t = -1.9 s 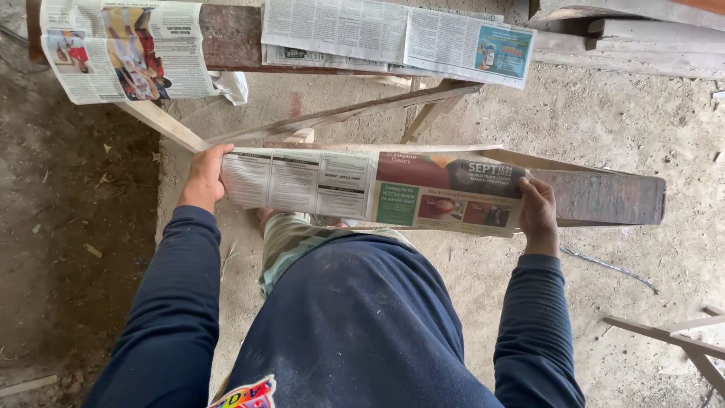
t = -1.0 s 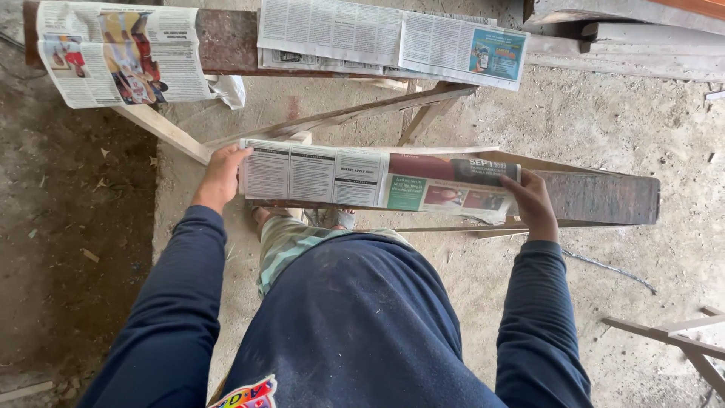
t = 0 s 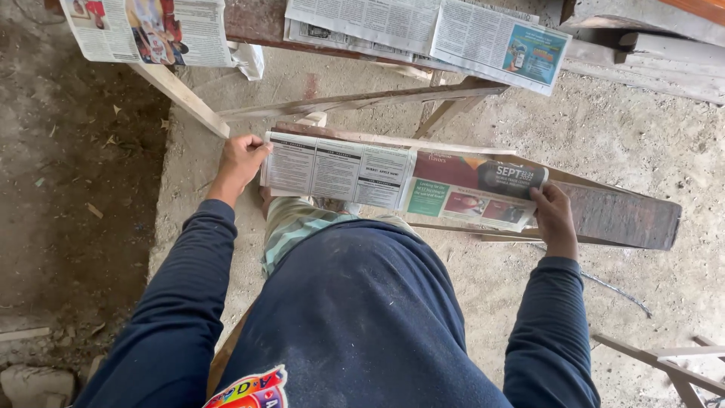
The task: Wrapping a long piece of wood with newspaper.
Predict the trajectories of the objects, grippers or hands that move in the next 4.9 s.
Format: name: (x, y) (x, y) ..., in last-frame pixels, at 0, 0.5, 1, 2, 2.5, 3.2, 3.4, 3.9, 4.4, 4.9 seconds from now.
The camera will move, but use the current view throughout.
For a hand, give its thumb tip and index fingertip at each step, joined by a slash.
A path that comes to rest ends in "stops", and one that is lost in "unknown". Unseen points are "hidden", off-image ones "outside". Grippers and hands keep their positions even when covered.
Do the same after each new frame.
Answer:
newspaper sheet with green and maroon ads: (404, 179) (408, 179) (403, 172) (416, 168) (413, 171) (395, 177) (400, 171) (394, 171) (427, 122) (387, 185)
left hand: (271, 146)/(267, 150) (271, 150)/(267, 153) (266, 148)/(260, 152) (221, 102)/(242, 96) (250, 109)/(237, 119) (267, 135)/(265, 143) (263, 137)/(264, 141) (262, 139)/(260, 143) (232, 100)/(234, 81) (242, 183)/(240, 154)
right hand: (533, 189)/(530, 186) (531, 176)/(537, 173) (536, 172)/(548, 159) (636, 203)/(637, 181) (583, 178)/(572, 186) (518, 188)/(518, 183) (529, 176)/(521, 181) (517, 182)/(513, 178) (608, 155)/(601, 149) (515, 230)/(522, 217)

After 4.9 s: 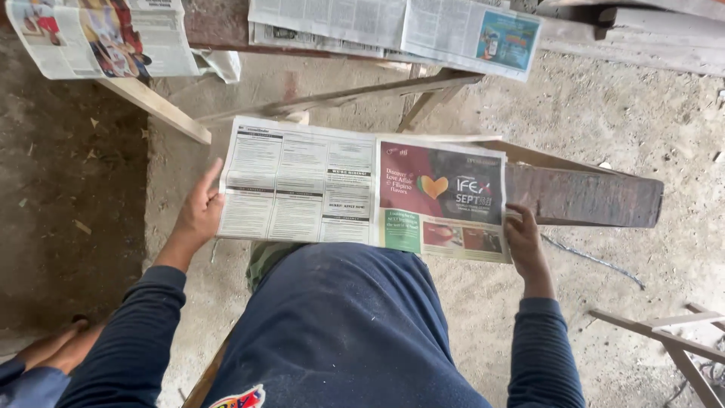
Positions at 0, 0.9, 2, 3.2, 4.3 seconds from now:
newspaper sheet with green and maroon ads: (369, 189) (379, 176) (382, 185) (377, 182) (383, 188)
left hand: (222, 198)/(217, 169) (239, 183)/(233, 176) (249, 181)/(242, 190) (248, 179)/(241, 191) (253, 184)/(247, 193)
right hand: (502, 225)/(509, 211) (525, 213)/(523, 211) (511, 215)/(510, 209) (510, 194)/(514, 204) (510, 194)/(516, 203)

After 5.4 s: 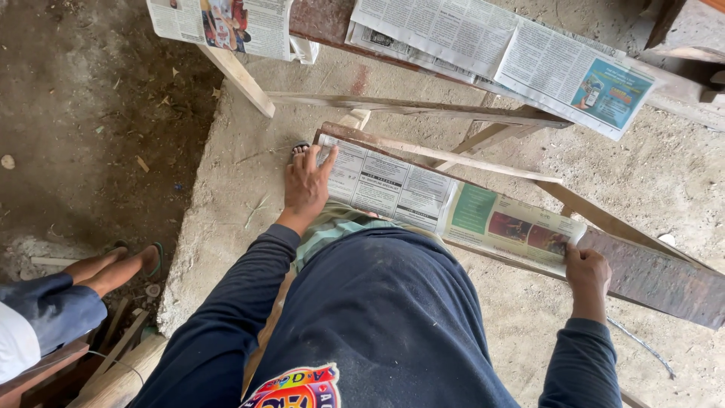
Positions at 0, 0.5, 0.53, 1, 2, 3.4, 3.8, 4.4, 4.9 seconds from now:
newspaper sheet with green and maroon ads: (444, 206) (448, 205) (449, 204) (437, 202) (426, 194) (433, 199) (434, 203) (435, 196) (424, 204)
left hand: (318, 171)/(333, 147) (321, 169)/(334, 143) (321, 169)/(334, 142) (315, 168)/(327, 139) (312, 165)/(326, 133) (324, 151)/(324, 135) (327, 133)/(322, 136) (328, 139)/(340, 135) (329, 147)/(341, 142)
right hand: (569, 242)/(573, 255) (569, 240)/(573, 253) (570, 240)/(573, 253) (556, 237)/(562, 253) (560, 221)/(558, 249) (560, 214)/(581, 210) (553, 221)/(561, 220) (578, 216)/(583, 216) (661, 290)/(672, 294)

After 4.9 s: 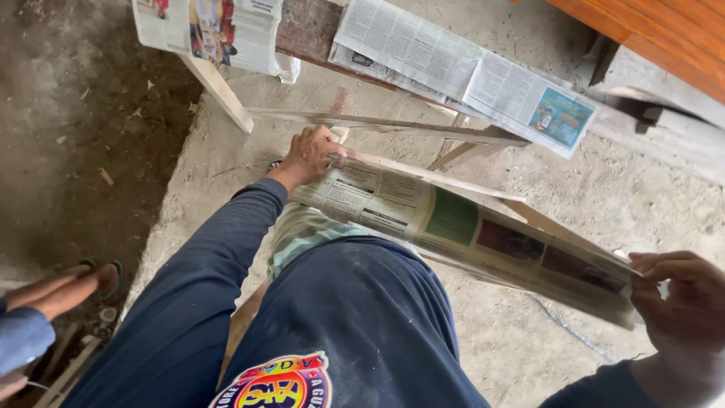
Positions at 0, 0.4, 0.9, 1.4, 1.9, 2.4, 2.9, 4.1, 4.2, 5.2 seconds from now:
newspaper sheet with green and maroon ads: (425, 213) (414, 224) (423, 213) (420, 208) (423, 205) (424, 203) (417, 201) stops
left hand: (330, 163)/(343, 159) (327, 169)/(332, 165) (314, 152)/(322, 150) (325, 154)/(330, 160) (334, 156)/(331, 162) (353, 177)/(334, 163) (358, 173)/(360, 169) (380, 206)/(367, 175) (380, 206)/(367, 175) (377, 198)/(388, 166)
right hand: (633, 280)/(643, 282) (612, 311)/(629, 305) (569, 237)/(575, 230) (541, 230)/(549, 226) (542, 224)/(551, 221) (542, 219)/(554, 218) (491, 218)/(543, 216) (513, 226)/(533, 226) (533, 226)/(554, 226) (537, 229)/(546, 227)

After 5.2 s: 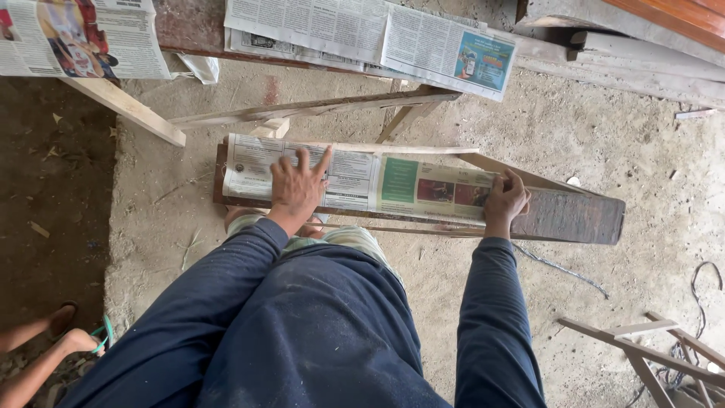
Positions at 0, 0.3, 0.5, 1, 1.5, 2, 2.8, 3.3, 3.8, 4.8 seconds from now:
left hand: (324, 184)/(326, 148) (324, 183)/(346, 161) (323, 185)/(346, 164) (327, 186)/(346, 161) (327, 185)/(346, 160) (326, 188)/(347, 163) (335, 195)/(336, 160) (339, 203)/(335, 158) (334, 207)/(328, 159) (352, 206)/(330, 162)
right hand: (495, 175)/(505, 171) (498, 172)/(502, 167) (496, 174)/(499, 169) (502, 172)/(502, 167) (501, 172)/(499, 169) (479, 174)/(491, 163) (340, 189)/(357, 158) (399, 193)/(420, 162) (465, 197)/(487, 173) (378, 202)/(411, 161)

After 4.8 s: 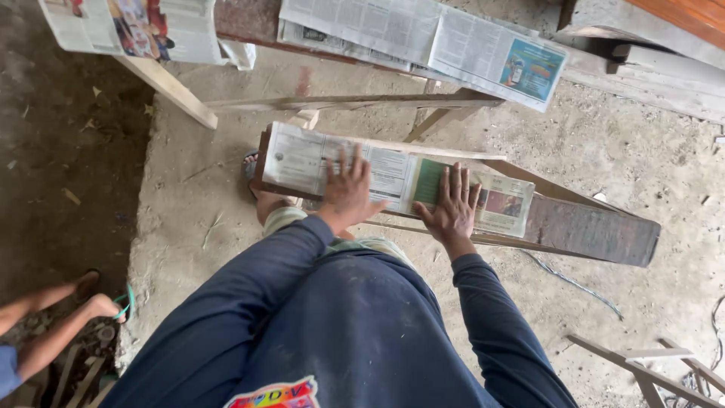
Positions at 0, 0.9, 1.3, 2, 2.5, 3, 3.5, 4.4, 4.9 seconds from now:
left hand: (386, 205)/(368, 160) (341, 196)/(331, 153) (302, 194)/(282, 153) (411, 207)/(415, 169) (397, 207)/(396, 161) (319, 192)/(310, 151) (406, 200)/(411, 160) (332, 183)/(316, 132) (318, 209)/(333, 165)
right hand: (411, 203)/(448, 165) (411, 204)/(447, 165) (409, 206)/(441, 167) (417, 201)/(436, 166) (427, 195)/(447, 166) (506, 216)/(528, 191) (424, 187)/(442, 159) (494, 207)/(521, 177) (443, 235)/(468, 192)

